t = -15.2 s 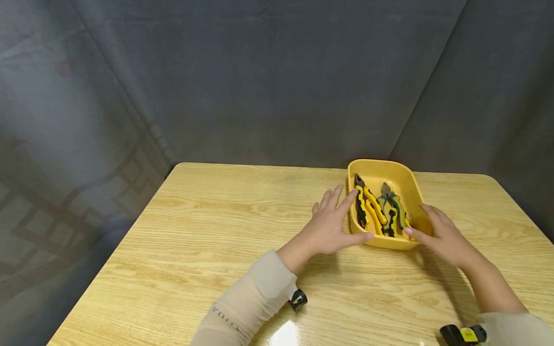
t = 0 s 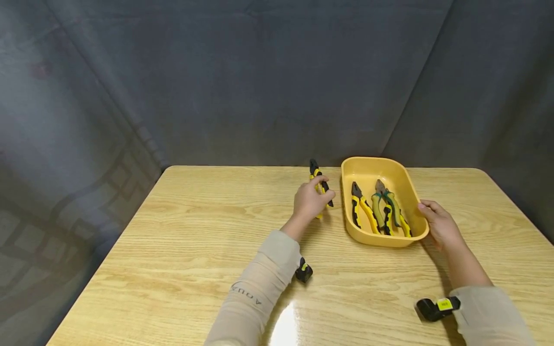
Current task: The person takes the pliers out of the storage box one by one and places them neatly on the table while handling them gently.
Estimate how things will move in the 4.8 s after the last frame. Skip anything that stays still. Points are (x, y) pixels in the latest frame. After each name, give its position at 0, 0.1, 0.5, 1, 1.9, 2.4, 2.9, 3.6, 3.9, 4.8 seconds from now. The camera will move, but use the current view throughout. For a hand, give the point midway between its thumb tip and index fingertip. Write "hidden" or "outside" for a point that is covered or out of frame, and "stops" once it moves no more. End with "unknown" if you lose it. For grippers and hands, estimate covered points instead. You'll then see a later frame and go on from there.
yellow and black pliers: (319, 185) (318, 184) (312, 184) (305, 186) (291, 187) (284, 188) (279, 187) (269, 187) (265, 186) (254, 186)
left hand: (334, 185) (334, 185) (327, 185) (320, 185) (304, 187) (296, 188) (292, 187) (282, 186) (278, 186) (267, 186)

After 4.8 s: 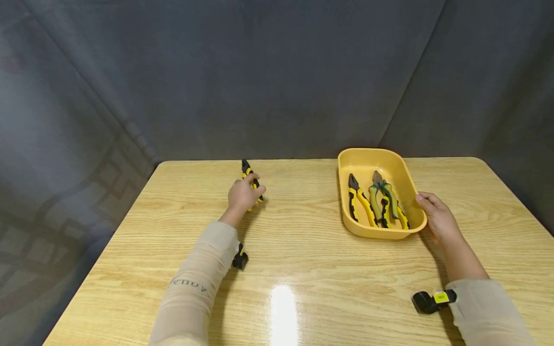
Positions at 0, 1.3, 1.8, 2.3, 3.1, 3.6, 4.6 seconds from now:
left hand: (262, 182) (258, 184) (260, 184) (259, 188) (256, 194) (259, 189) (256, 185)

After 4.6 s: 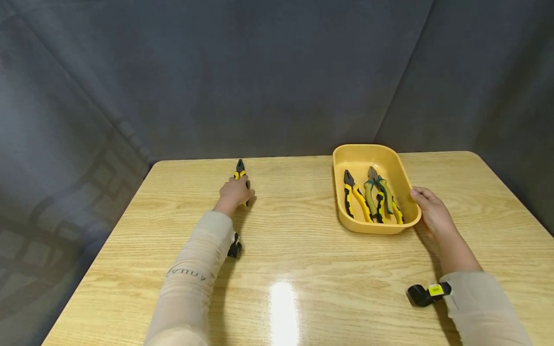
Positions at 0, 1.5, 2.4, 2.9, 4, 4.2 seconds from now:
left hand: (251, 183) (281, 174) (296, 176) (303, 176) (318, 180) (320, 181)

